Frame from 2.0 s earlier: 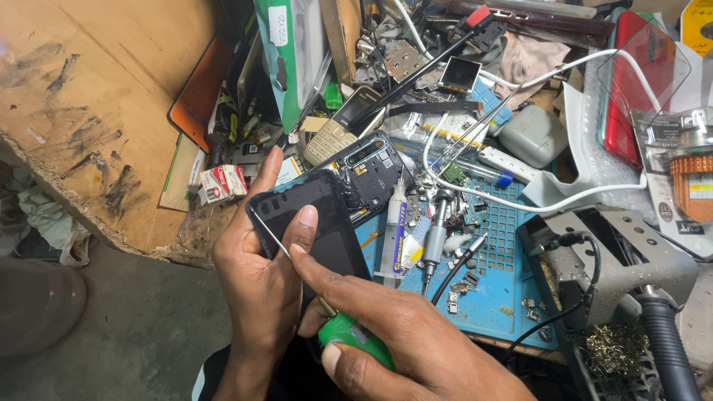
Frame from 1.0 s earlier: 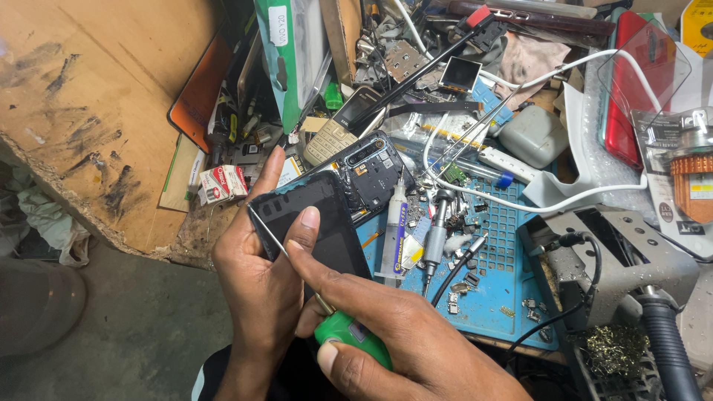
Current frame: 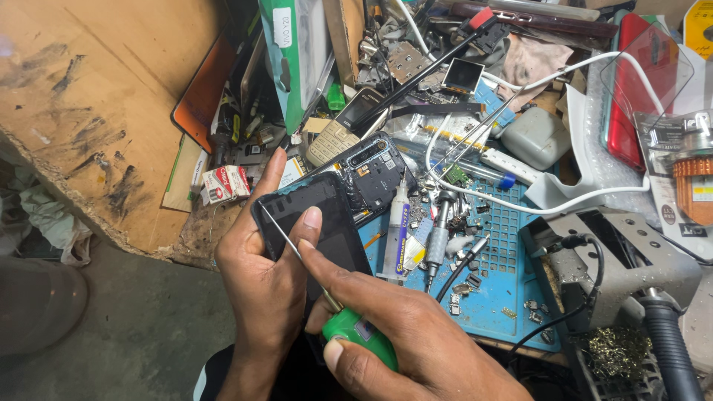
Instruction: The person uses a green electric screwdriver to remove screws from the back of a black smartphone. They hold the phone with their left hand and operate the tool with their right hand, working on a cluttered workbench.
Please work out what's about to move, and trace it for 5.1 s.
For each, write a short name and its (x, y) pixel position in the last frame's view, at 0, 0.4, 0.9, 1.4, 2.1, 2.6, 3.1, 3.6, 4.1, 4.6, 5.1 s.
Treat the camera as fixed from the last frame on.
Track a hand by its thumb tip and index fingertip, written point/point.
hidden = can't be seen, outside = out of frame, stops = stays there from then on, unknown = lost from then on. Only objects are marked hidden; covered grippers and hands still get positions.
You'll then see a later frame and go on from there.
black smartphone back cover: (319, 254) (319, 253) (319, 255) (317, 256) (319, 257) (321, 258) (320, 261) (318, 263) (314, 264) (313, 267) (300, 235)
green electric screwdriver: (359, 338) (360, 338) (358, 341) (359, 338) (360, 346) (356, 350) (365, 336) (368, 335) (369, 335) (391, 316) (423, 302)
left hand: (318, 211)/(278, 154) (317, 212)/(277, 155) (317, 212)/(276, 156) (313, 213)/(300, 178) (316, 214)/(303, 183) (316, 215)/(306, 186) (319, 213)/(309, 186) (317, 215)/(307, 191) (313, 216)/(304, 190) (309, 215)/(304, 196) (263, 192)/(267, 167)
right hand: (336, 353)/(311, 253) (337, 353)/(313, 253) (336, 354)/(312, 252) (344, 356)/(316, 246) (345, 359)/(309, 249) (342, 359)/(311, 246) (347, 352)/(323, 234) (349, 348)/(325, 232) (356, 345)/(335, 238) (373, 323)/(373, 227) (396, 267)/(408, 186)

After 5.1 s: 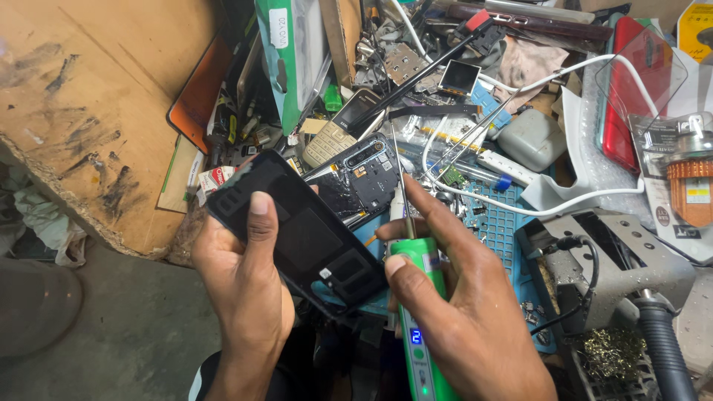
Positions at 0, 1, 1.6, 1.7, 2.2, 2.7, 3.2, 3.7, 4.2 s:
black smartphone back cover: (299, 233) (297, 198) (325, 194) (330, 197) (333, 196) (329, 193) (334, 195) (334, 194) (330, 191)
green electric screwdriver: (420, 301) (389, 323) (355, 316) (349, 320) (342, 322) (344, 320) (348, 322) (343, 325) (339, 328)
left hand: (262, 190)/(266, 166) (240, 211)/(236, 180) (282, 213)/(265, 167) (276, 212)/(269, 167) (267, 214)/(267, 165) (268, 215)/(265, 166) (272, 217)/(260, 168) (270, 218)/(251, 167) (270, 214)/(267, 169)
right hand: (394, 266)/(406, 185) (356, 295)/(366, 198) (329, 319)/(322, 226) (325, 324)/(320, 229) (319, 329)/(311, 220) (319, 327)/(317, 224) (325, 330)/(319, 225) (324, 341)/(312, 229) (322, 337)/(311, 232)

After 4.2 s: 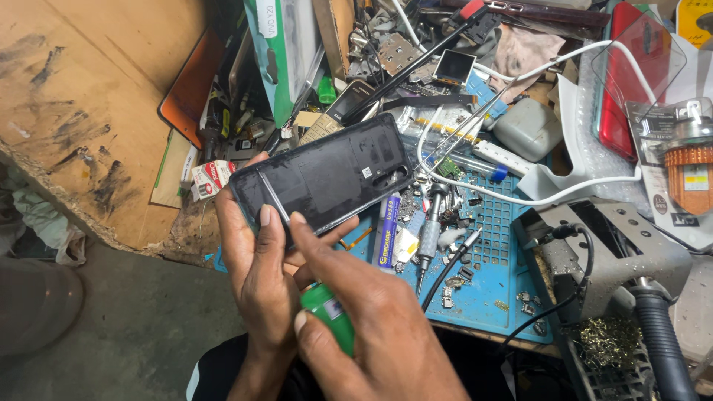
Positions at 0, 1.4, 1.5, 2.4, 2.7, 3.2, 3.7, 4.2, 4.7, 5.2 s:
black smartphone back cover: (321, 182) (331, 178) (332, 180) (338, 180) stops
green electric screwdriver: (331, 319) (338, 325) (340, 323) (352, 313) (346, 321) (348, 318) (349, 317) (356, 314) (361, 305) (361, 309)
left hand: (259, 205)/(256, 161) (279, 215)/(250, 174) (278, 210)/(251, 168) (281, 211)/(262, 172) (276, 208)/(272, 172) (279, 209)/(278, 174) (276, 210)/(282, 177) (275, 211)/(281, 180) (275, 209)/(279, 167) (278, 207)/(276, 168)
right hand: (313, 328)/(301, 222) (310, 318)/(303, 219) (312, 315)/(307, 218) (327, 308)/(322, 217) (315, 311)/(315, 221) (321, 307)/(310, 214) (322, 306)/(319, 212) (324, 298)/(328, 240) (330, 282)/(337, 228) (336, 288)/(345, 227)

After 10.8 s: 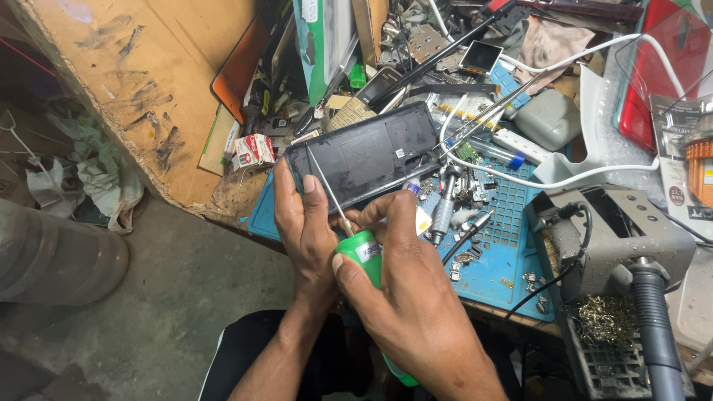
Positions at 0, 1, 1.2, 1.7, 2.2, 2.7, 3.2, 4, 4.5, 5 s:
green electric screwdriver: (367, 277) (367, 277) (370, 276) (392, 271) (405, 264) (414, 260) (426, 257) (432, 261) stops
left hand: (307, 171)/(314, 146) (307, 172)/(317, 149) (311, 175)/(317, 151) (311, 174)/(309, 147) (303, 176)/(293, 146) (298, 175)/(304, 148) (296, 177)/(298, 148) (295, 175)/(293, 142) (296, 177)/(296, 145) (297, 175)/(298, 146)
right hand: (341, 258)/(371, 220) (339, 255)/(370, 217) (343, 252)/(376, 216) (367, 236)/(405, 210) (378, 228)/(412, 207) (387, 217)/(421, 186) (404, 204)/(438, 177) (411, 199)/(445, 184) stops

